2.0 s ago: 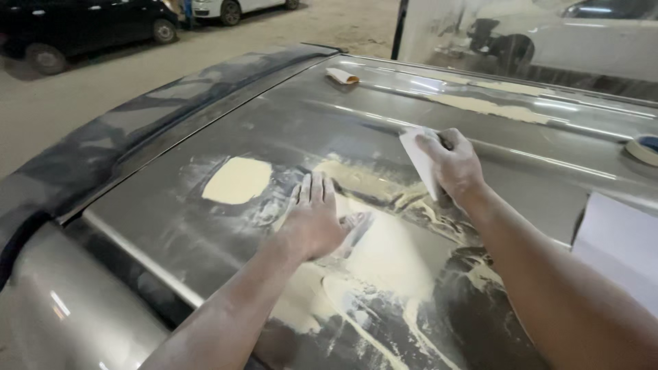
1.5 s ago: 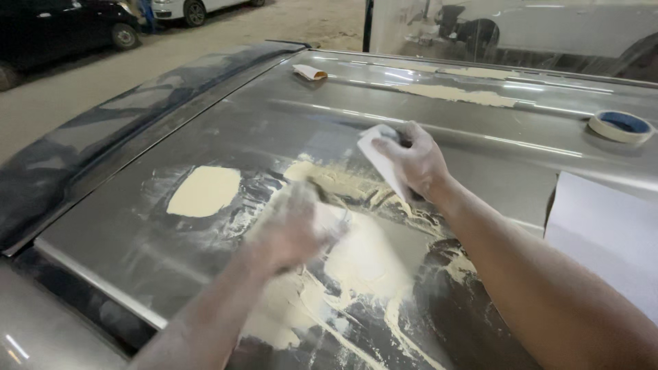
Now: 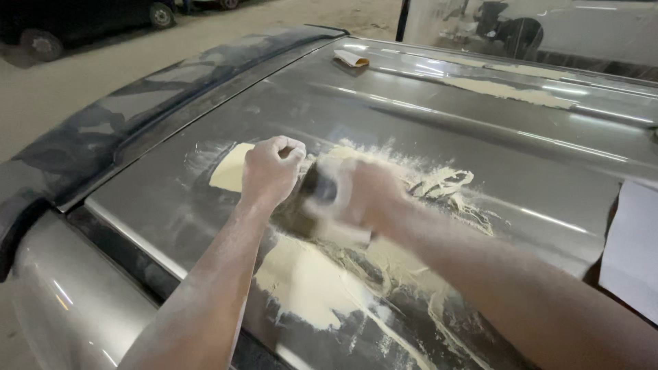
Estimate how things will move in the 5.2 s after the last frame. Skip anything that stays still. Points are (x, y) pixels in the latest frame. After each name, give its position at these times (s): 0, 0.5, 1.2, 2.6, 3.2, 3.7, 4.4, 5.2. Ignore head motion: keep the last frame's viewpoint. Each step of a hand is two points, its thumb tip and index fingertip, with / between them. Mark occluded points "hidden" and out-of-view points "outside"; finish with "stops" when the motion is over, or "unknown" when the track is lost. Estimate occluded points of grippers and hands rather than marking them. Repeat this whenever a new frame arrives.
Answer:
dark sanding block wrapped in white sandpaper: (329, 193) (344, 162) (326, 176) (355, 161) (348, 217) (417, 149) (395, 155) (388, 182)
left hand: (301, 147)/(302, 148) (301, 142)/(298, 143) (296, 139)/(296, 139) (298, 136)/(301, 137) (304, 146)/(305, 144) (349, 203)/(315, 168) (414, 238)/(375, 187) (300, 153)/(279, 138)
right hand: (311, 202)/(322, 174) (312, 166)/(323, 144) (320, 195)/(333, 160) (320, 172)/(345, 117) (329, 235)/(345, 203) (418, 122)/(407, 119) (391, 134)/(396, 130) (379, 184)/(388, 156)

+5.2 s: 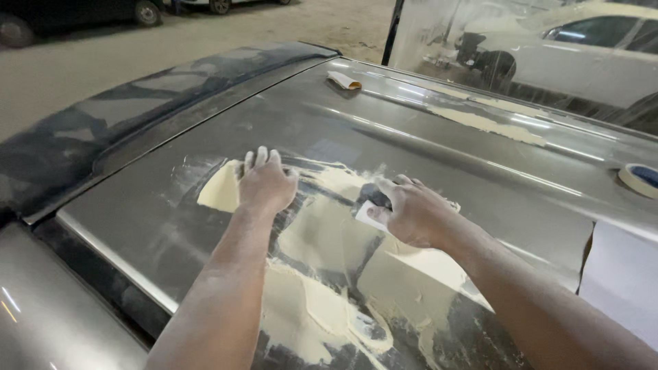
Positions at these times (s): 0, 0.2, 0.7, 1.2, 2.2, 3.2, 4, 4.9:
dark sanding block wrapped in white sandpaper: (376, 207) (373, 207) (351, 168) (351, 180) (325, 173) (337, 189) (308, 173) (322, 183)
left hand: (289, 169)/(269, 152) (296, 168)/(276, 148) (298, 167)/(281, 150) (314, 159)/(307, 162) (339, 191)/(321, 156) (347, 203)/(342, 187) (327, 182)/(316, 167) (341, 195)/(329, 176)
right hand: (368, 208)/(377, 180) (364, 202)/(370, 187) (339, 160)/(345, 156) (343, 169)/(348, 170) (370, 274)/(372, 238) (397, 231)/(396, 224) (395, 232)/(393, 222) (392, 238)/(389, 234)

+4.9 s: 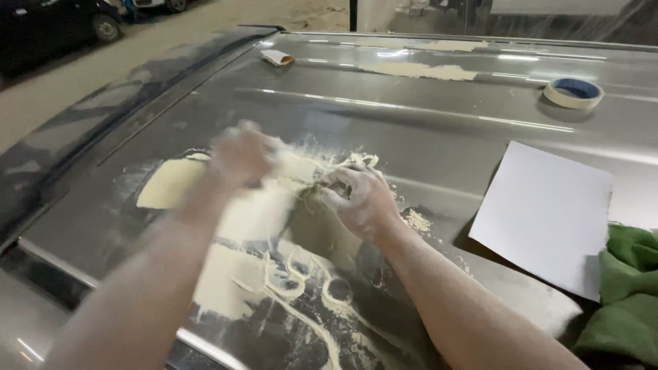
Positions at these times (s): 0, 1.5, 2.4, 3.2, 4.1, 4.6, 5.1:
dark sanding block wrapped in white sandpaper: (263, 156) (285, 162) (269, 158) (303, 183) (316, 187) (315, 184) (296, 178)
left hand: (282, 163)/(270, 148) (298, 170)/(294, 154) (282, 170)/(285, 155) (300, 181)/(295, 168) (299, 184)/(293, 169) (303, 179)/(302, 178) (298, 175)/(298, 159)
right hand: (323, 193)/(325, 190) (332, 178)/(336, 175) (331, 179)/(338, 176) (328, 176)/(334, 177) (336, 180)/(336, 176) (340, 177)/(343, 173) (340, 178)/(345, 178)

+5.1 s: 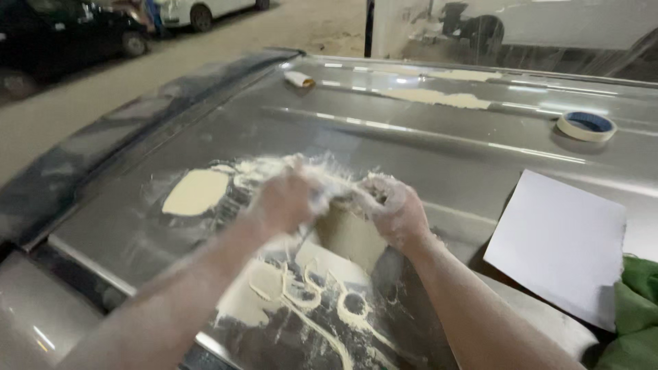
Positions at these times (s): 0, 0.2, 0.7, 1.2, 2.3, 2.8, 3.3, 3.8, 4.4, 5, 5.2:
dark sanding block wrapped in white sandpaper: (314, 192) (280, 167) (295, 180) (320, 196) (260, 169) (291, 179) (326, 201) (295, 181) (298, 187) (310, 209) (251, 167)
left hand: (316, 190)/(316, 174) (296, 178)/(284, 169) (304, 183)/(295, 176) (308, 195)/(304, 180) (277, 176)/(271, 165) (305, 189)/(297, 178) (314, 199)/(308, 189) (307, 189)/(303, 178) (297, 190)/(296, 182) (314, 219)/(318, 194) (261, 174)/(250, 162)

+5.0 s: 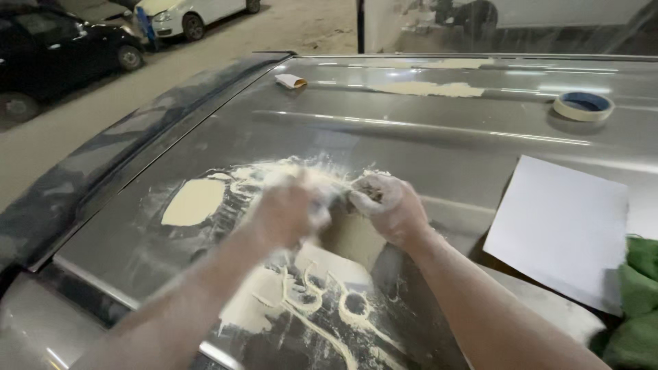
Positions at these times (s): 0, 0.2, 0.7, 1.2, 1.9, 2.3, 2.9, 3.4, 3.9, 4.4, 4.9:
dark sanding block wrapped in white sandpaper: (308, 209) (248, 171) (224, 184) (224, 184) (224, 184) (224, 184) (225, 174) (272, 175) (280, 163) (283, 159) (280, 164)
left hand: (314, 219)/(316, 193) (259, 177)/(247, 166) (304, 182)/(282, 161) (308, 195)/(281, 171) (332, 218)/(311, 206) (331, 212)/(301, 177) (263, 178)/(211, 153) (280, 186)/(273, 161) (292, 161)/(282, 153) (285, 161)/(277, 155) (289, 167)/(280, 160)

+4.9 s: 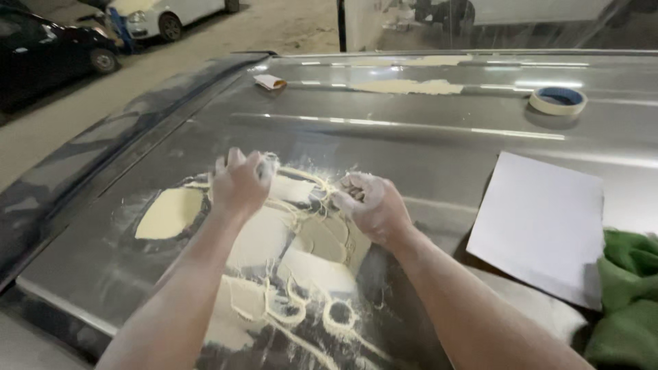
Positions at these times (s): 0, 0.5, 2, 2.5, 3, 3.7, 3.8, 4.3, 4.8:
dark sanding block wrapped in white sandpaper: (259, 169) (253, 185) (251, 168) (259, 177) (266, 198) (249, 168) (249, 187) (242, 200) (239, 182)
left hand: (269, 171)/(259, 164) (262, 175)/(254, 166) (255, 178)/(246, 175) (268, 173)/(260, 168) (272, 186)/(266, 181) (256, 172)/(247, 168) (258, 181)/(249, 173) (254, 185)/(247, 175) (249, 178)/(242, 170)

